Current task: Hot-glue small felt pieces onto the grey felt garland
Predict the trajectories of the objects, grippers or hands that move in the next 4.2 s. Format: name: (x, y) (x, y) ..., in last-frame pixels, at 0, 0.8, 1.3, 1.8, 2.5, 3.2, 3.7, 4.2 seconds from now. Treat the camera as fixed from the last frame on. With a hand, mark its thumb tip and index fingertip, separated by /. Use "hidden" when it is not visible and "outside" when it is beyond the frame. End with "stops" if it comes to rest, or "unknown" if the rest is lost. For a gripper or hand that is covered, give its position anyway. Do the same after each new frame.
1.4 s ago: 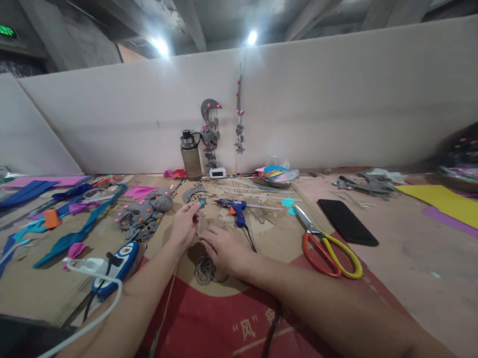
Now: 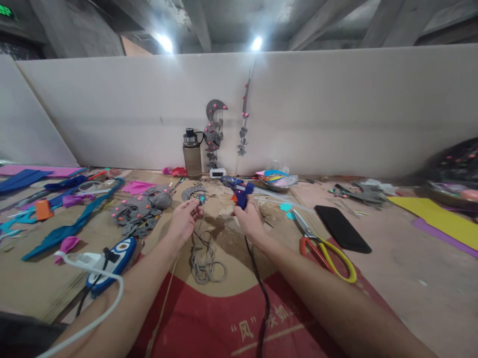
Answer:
blue hot glue gun: (240, 189) (225, 203) stops
right hand: (236, 207)/(237, 197) (224, 214)/(221, 208) stops

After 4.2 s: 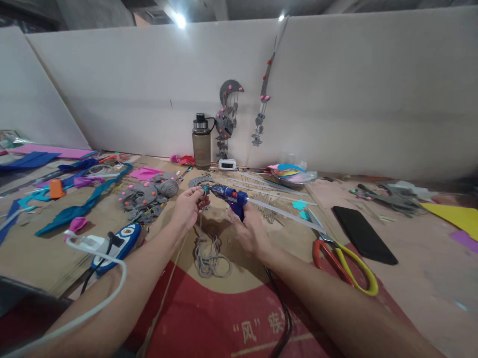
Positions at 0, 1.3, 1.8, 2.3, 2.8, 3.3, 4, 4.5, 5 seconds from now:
blue hot glue gun: (234, 197) (257, 204) stops
small grey and teal felt piece: (206, 189) (212, 191) (214, 191) (216, 198) (219, 200) (219, 202) (220, 203) (215, 200) (221, 199)
grey yarn string: (209, 257) (209, 258) (215, 255) (212, 250) stops
left hand: (205, 190)/(202, 190) (211, 194)/(207, 192) (216, 193)/(210, 192) (217, 200)/(214, 198) (220, 203)/(218, 203) (218, 204)/(216, 204) (222, 205)/(220, 207) (215, 200)/(212, 201) (223, 200)/(220, 200)
right hand: (232, 210)/(229, 204) (209, 203)/(217, 196) (221, 195)/(219, 195) (221, 194)/(220, 198) (223, 194)/(221, 198) (220, 197)/(219, 199) (221, 200)/(221, 201) (221, 197)/(217, 195) (225, 196)/(223, 199)

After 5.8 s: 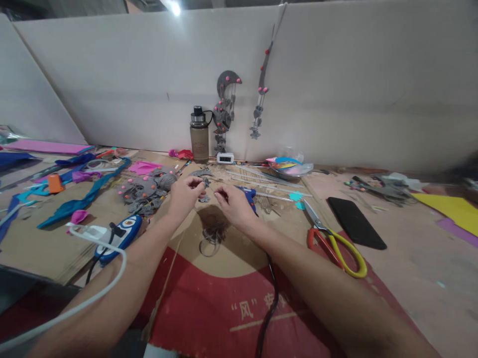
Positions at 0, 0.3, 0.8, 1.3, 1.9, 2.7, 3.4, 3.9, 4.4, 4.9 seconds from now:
blue hot glue gun: (249, 196) (249, 196) (249, 196) (249, 196) (239, 192) (230, 187) (220, 181) (220, 180) (228, 187) (235, 193)
small grey and teal felt piece: (205, 182) (187, 173) (177, 172) (180, 172) (191, 175) (195, 177) (199, 176) (198, 176) (195, 175) (194, 173)
grey yarn string: (211, 239) (217, 233) (219, 232) (222, 266) (221, 252) (221, 256) stops
left hand: (205, 184)/(205, 184) (188, 172)/(186, 173) (176, 170)/(174, 172) (180, 171)/(179, 171) (191, 173)/(189, 175) (195, 177)/(192, 179) (199, 176)/(197, 178) (200, 176)/(197, 177) (195, 175)/(193, 177) (193, 174)/(193, 174)
right hand: (217, 194)/(215, 197) (213, 187)/(210, 192) (232, 174)/(229, 182) (222, 272)/(217, 270) (242, 202)/(245, 201) unknown

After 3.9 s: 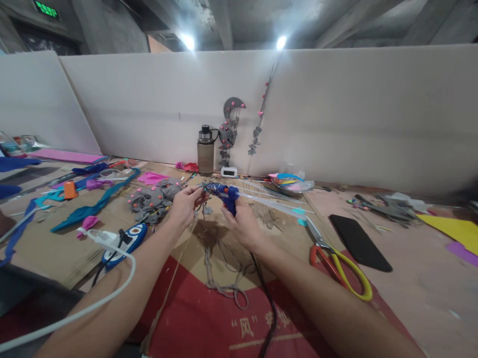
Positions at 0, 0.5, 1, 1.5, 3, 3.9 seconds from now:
blue hot glue gun: (225, 193) (233, 200) (239, 206) (249, 209) stops
small grey and teal felt piece: (205, 188) (202, 187) (201, 185) (211, 187) (222, 196) (215, 196)
left hand: (206, 188)/(204, 189) (202, 187)/(199, 188) (200, 186)/(200, 186) (207, 192)/(209, 191) (221, 199)/(222, 196) (214, 197)/(213, 199)

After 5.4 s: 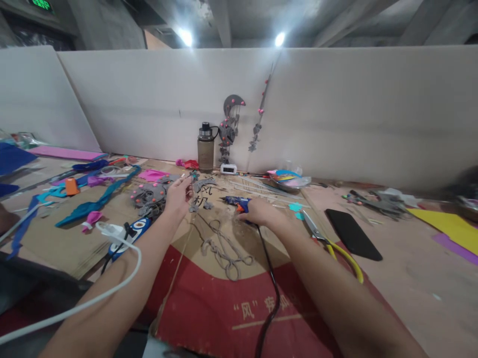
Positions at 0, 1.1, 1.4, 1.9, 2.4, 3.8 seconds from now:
blue hot glue gun: (239, 203) (227, 180) (226, 180) (227, 180) (231, 178) (253, 200)
small grey and teal felt piece: (193, 177) (202, 179) (202, 179) (202, 178) (201, 178) (216, 186)
left hand: (194, 177)/(191, 179) (204, 181)/(200, 183) (204, 181)/(200, 183) (204, 181)/(200, 183) (203, 181)/(199, 183) (214, 188)/(215, 188)
right hand: (240, 215)/(249, 216) (225, 193)/(224, 185) (224, 194)/(224, 183) (225, 193)/(223, 185) (226, 193)/(227, 187) (220, 188)/(221, 191)

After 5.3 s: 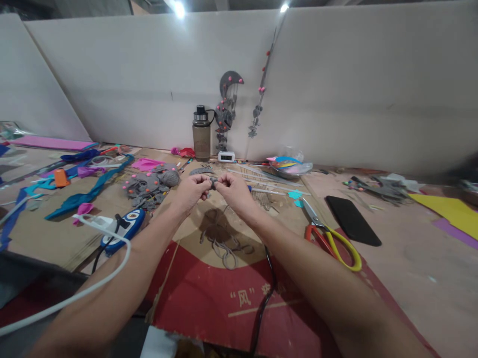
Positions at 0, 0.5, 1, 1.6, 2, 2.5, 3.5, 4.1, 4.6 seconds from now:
small grey and teal felt piece: (213, 182) (215, 184) (215, 187) (216, 188) (216, 187) (215, 191) (186, 168) (172, 166) (180, 167)
grey yarn string: (226, 247) (226, 246) (225, 246) (226, 247) (225, 246) (225, 246) (230, 241) (226, 232) (228, 243)
left hand: (215, 182)/(211, 186) (215, 180)/(214, 183) (215, 186)/(212, 190) (216, 185)/(214, 187) (216, 182)/(216, 188) (217, 191)/(216, 192) (186, 170)/(185, 171) (173, 166)/(171, 166) (180, 166)/(177, 165)
right hand: (216, 184)/(219, 186) (219, 184)/(222, 187) (217, 187)/(221, 190) (217, 187)/(221, 190) (219, 186)/(223, 190) (216, 189)/(220, 192) (213, 183)/(216, 190) (219, 203)/(214, 214) (224, 214)/(231, 220)

